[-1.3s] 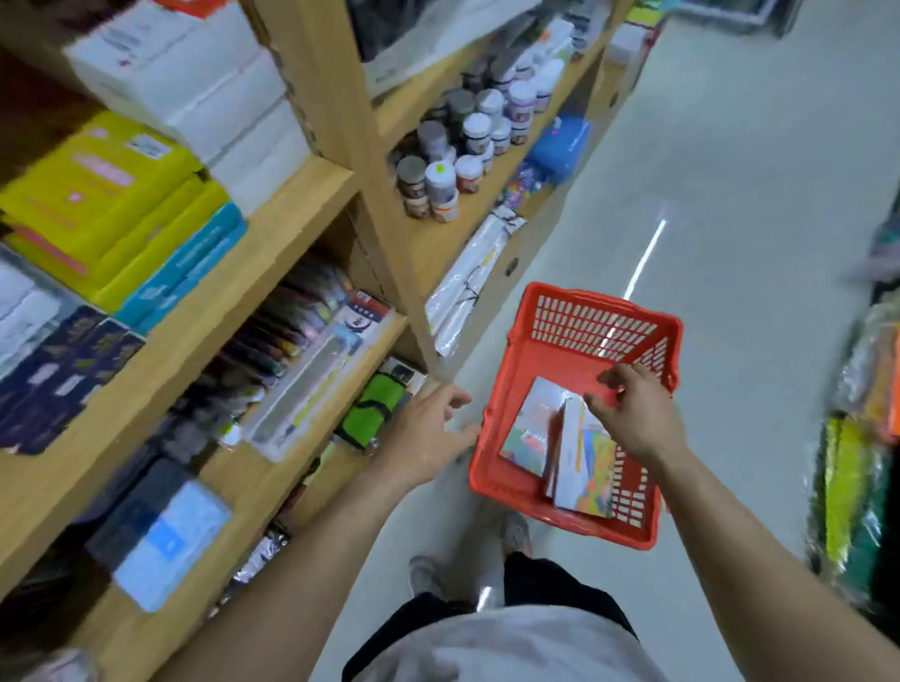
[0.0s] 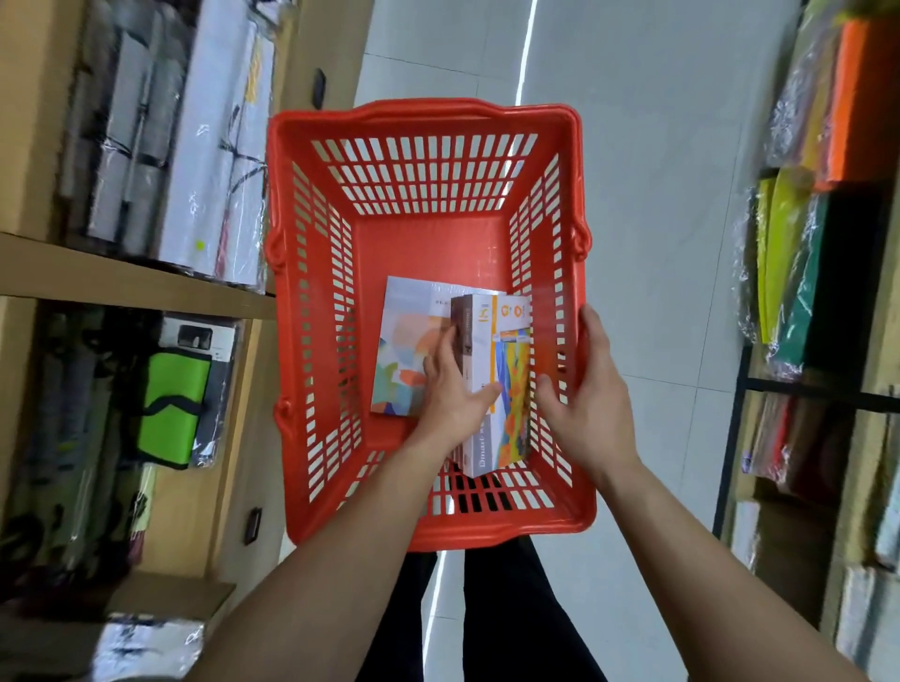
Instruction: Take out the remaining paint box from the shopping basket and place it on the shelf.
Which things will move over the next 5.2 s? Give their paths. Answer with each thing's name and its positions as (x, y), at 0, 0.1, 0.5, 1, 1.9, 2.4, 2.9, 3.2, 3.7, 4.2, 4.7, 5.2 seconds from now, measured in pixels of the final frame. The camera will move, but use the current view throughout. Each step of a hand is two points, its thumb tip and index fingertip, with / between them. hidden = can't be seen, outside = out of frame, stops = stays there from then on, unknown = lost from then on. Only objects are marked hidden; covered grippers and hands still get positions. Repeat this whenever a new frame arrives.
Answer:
stack of colorful narrow paint boxes: (492, 381) (488, 384) (292, 519) hidden hidden hidden hidden hidden hidden hidden hidden hidden
square pastel paint box: (418, 345) (418, 345) (418, 345) (418, 345) (418, 345) (418, 345) (418, 345) (418, 345) (418, 345) (423, 351) (421, 376) outside
left hand: (496, 384)/(451, 327) (489, 386)/(445, 323) (264, 534)/(155, 436) unknown
right hand: (544, 376)/(584, 302) (539, 380)/(585, 307) (339, 518)/(339, 402) unknown

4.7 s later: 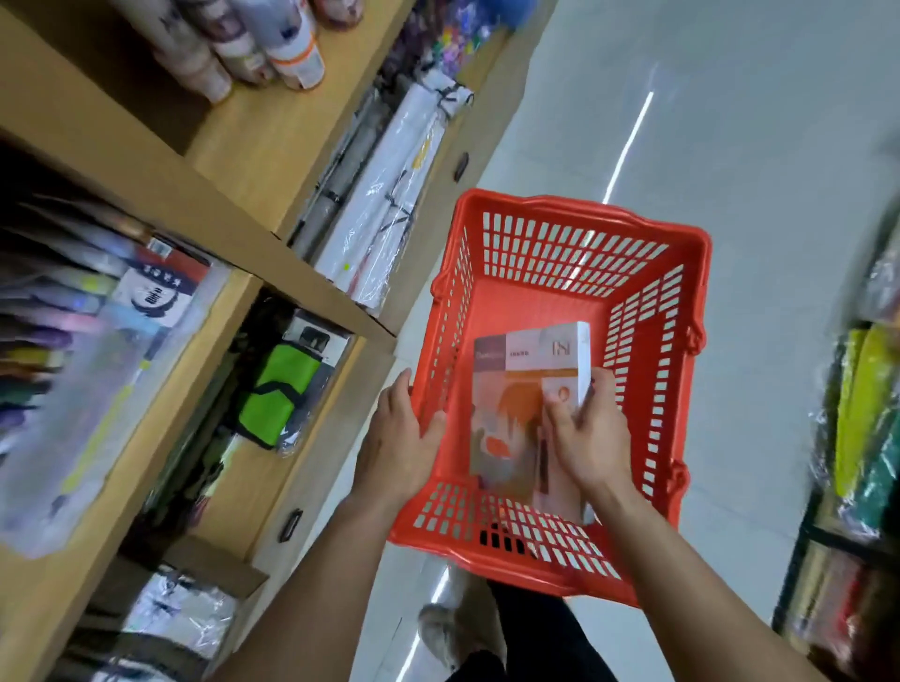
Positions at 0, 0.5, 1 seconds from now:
square pastel paint box: (530, 419) (324, 505) outside
left hand: (438, 408)/(405, 366) outside unknown

